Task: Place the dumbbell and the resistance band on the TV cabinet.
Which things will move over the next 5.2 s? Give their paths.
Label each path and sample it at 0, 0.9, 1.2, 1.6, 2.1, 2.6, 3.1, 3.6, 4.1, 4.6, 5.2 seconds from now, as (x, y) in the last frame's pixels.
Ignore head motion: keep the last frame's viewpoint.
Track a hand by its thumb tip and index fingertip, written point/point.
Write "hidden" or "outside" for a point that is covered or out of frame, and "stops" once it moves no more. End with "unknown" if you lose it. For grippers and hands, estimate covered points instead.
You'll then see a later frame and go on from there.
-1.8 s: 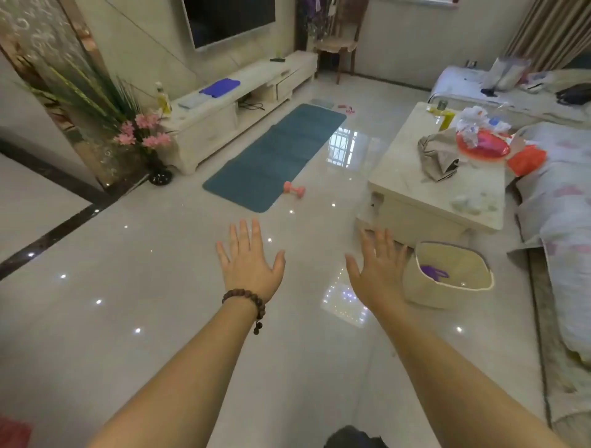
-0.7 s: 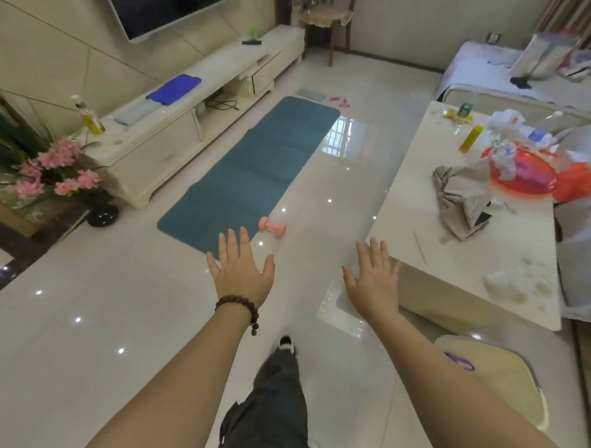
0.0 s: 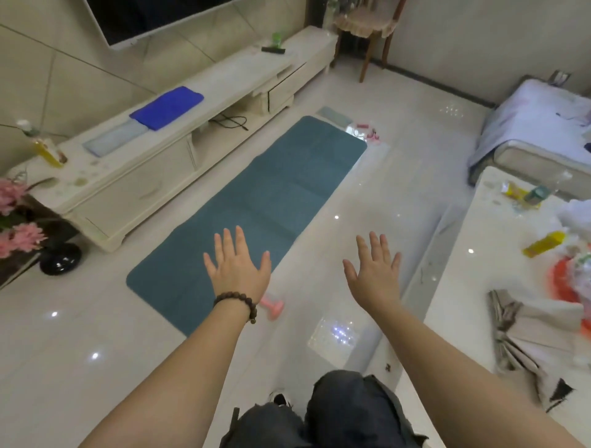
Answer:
pink dumbbell: (270, 306) (270, 306) (270, 306) (270, 306) (264, 301) (267, 277) (266, 201) (325, 144) (396, 93) (408, 68) (394, 30)
left hand: (264, 250)/(234, 226) (257, 192)/(230, 197) (255, 219)/(231, 225) (265, 279)/(250, 288) (270, 296)/(264, 304) (270, 277)/(269, 278) (270, 203)/(268, 204) (328, 147)/(325, 147) (397, 97)/(396, 97) (408, 72)/(407, 72) (396, 33)/(394, 33)
right hand: (348, 256)/(362, 233) (287, 158)/(280, 148) (280, 182)/(271, 174) (277, 241)/(270, 235) (280, 269)/(273, 264) (279, 249)/(272, 244) (293, 168)/(288, 160) (378, 117)/(381, 108) (450, 86)/(455, 80) (456, 66)/(460, 61) (427, 25)/(428, 21)

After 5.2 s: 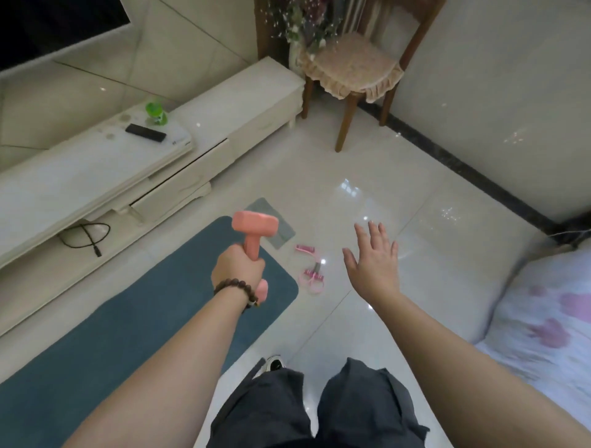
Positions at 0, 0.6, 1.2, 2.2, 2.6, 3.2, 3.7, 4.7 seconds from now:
pink dumbbell: (251, 251) (305, 222) (305, 262) (302, 297) (300, 270) (312, 190) (304, 139) (220, 76)
pink resistance band: (314, 268) (314, 268) (314, 268) (312, 262) (315, 233) (357, 143) (357, 91) (238, 24)
left hand: (255, 259)/(252, 259) (312, 225)/(310, 226) (309, 262)/(309, 263) (305, 297)/(306, 297) (303, 269)/(304, 270) (320, 189)/(318, 193) (313, 140)/(310, 143) (226, 76)/(227, 77)
right hand: (348, 246)/(360, 222) (361, 183)/(352, 168) (337, 214)/(329, 205) (313, 263)/(311, 260) (314, 236)/(313, 232) (357, 145)/(357, 143) (356, 92)/(357, 90) (235, 24)/(236, 24)

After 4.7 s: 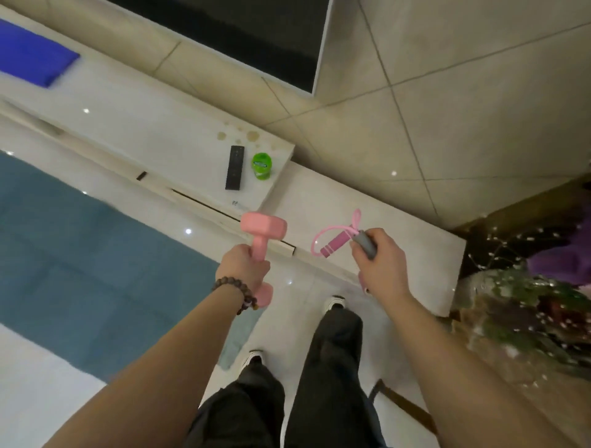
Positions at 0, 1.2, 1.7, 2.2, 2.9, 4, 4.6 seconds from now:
pink dumbbell: (259, 253) (287, 221) stops
pink resistance band: (364, 242) (323, 185) (316, 180) (312, 210) (321, 218) (323, 215) (335, 206)
left hand: (262, 264)/(257, 267) (292, 218)/(295, 222) (294, 214)/(292, 223) (293, 214)/(291, 222) (294, 213)/(291, 222) (303, 191)/(299, 181) (295, 191)/(293, 187)
right hand: (352, 243)/(358, 242) (318, 188)/(320, 185) (310, 182)/(312, 177) (325, 202)/(331, 195) (344, 205)/(349, 197) (353, 197)/(357, 195) (369, 213)/(380, 214)

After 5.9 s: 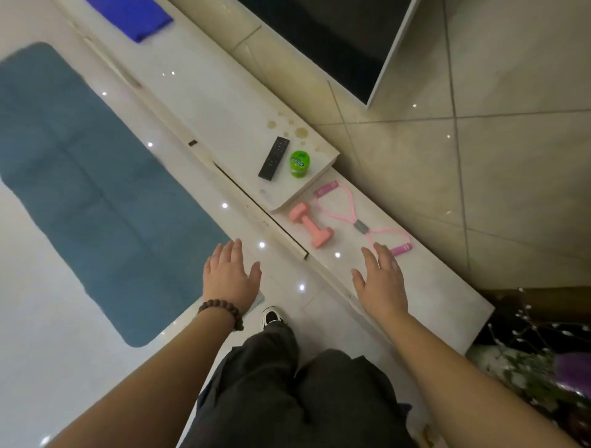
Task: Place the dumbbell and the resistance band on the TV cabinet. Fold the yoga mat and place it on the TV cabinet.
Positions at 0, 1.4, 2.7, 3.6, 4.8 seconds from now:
left hand: (256, 259)/(236, 237) outside outside outside (26, 209)/(39, 209)
right hand: (355, 265)/(366, 245) outside outside outside (35, 209)/(62, 204)

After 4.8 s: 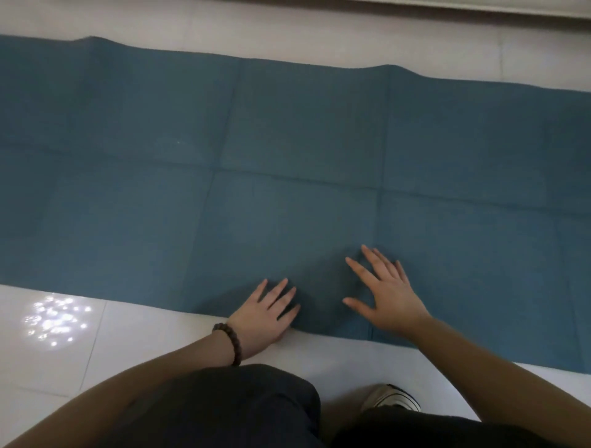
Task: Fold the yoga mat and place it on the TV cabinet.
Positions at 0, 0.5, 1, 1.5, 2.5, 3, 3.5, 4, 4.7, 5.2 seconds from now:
teal and green yoga mat: (295, 185) (306, 160) (307, 126) (307, 144) (305, 173) (314, 184) (341, 191) (309, 183) (322, 180) (323, 179)
left hand: (283, 325)/(285, 310) (284, 185)/(289, 183) (310, 99)/(326, 63) (324, 162)/(319, 130) (288, 203)/(312, 168) (405, 240)/(407, 182) (406, 244)/(399, 192) (301, 204)/(287, 155) (179, 195)/(197, 169) (129, 195)/(156, 161)
right hand: (345, 299)/(348, 257) (360, 198)/(358, 195) (404, 44)/(393, 32) (352, 153)/(356, 126) (404, 245)/(378, 196) (484, 246)/(477, 204) (526, 265)/(526, 227) (350, 230)/(350, 182) (252, 216)/(245, 177) (265, 223)/(214, 194)

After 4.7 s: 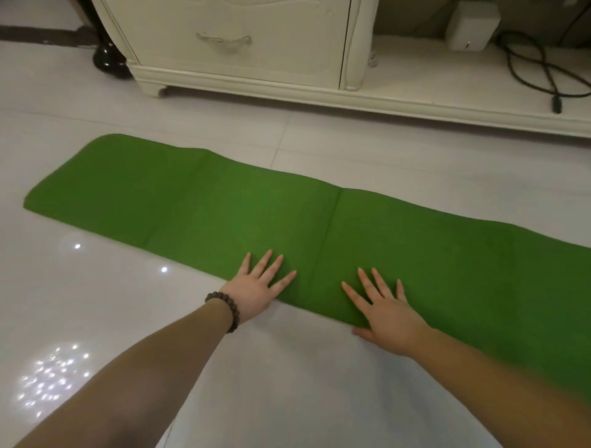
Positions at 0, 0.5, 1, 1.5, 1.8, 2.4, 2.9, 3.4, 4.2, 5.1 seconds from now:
teal and green yoga mat: (388, 272) (393, 272) (363, 275) (311, 269) (281, 273) (336, 283) (400, 296) (400, 296) (429, 303) (420, 298)
left hand: (269, 292)/(291, 265) (223, 290)/(256, 257) (220, 297)/(215, 263) (184, 261)/(159, 235) (185, 261)/(157, 236) (183, 258)/(156, 238) (429, 280)/(422, 229) (574, 388)/(507, 348) (561, 385)/(499, 339) (562, 407)/(514, 340)
right hand: (351, 326)/(344, 280) (366, 336)/(319, 301) (297, 319)/(296, 291) (154, 251)/(148, 230) (172, 206)/(173, 188) (296, 236)/(307, 217) (532, 291)/(514, 252) outside outside outside

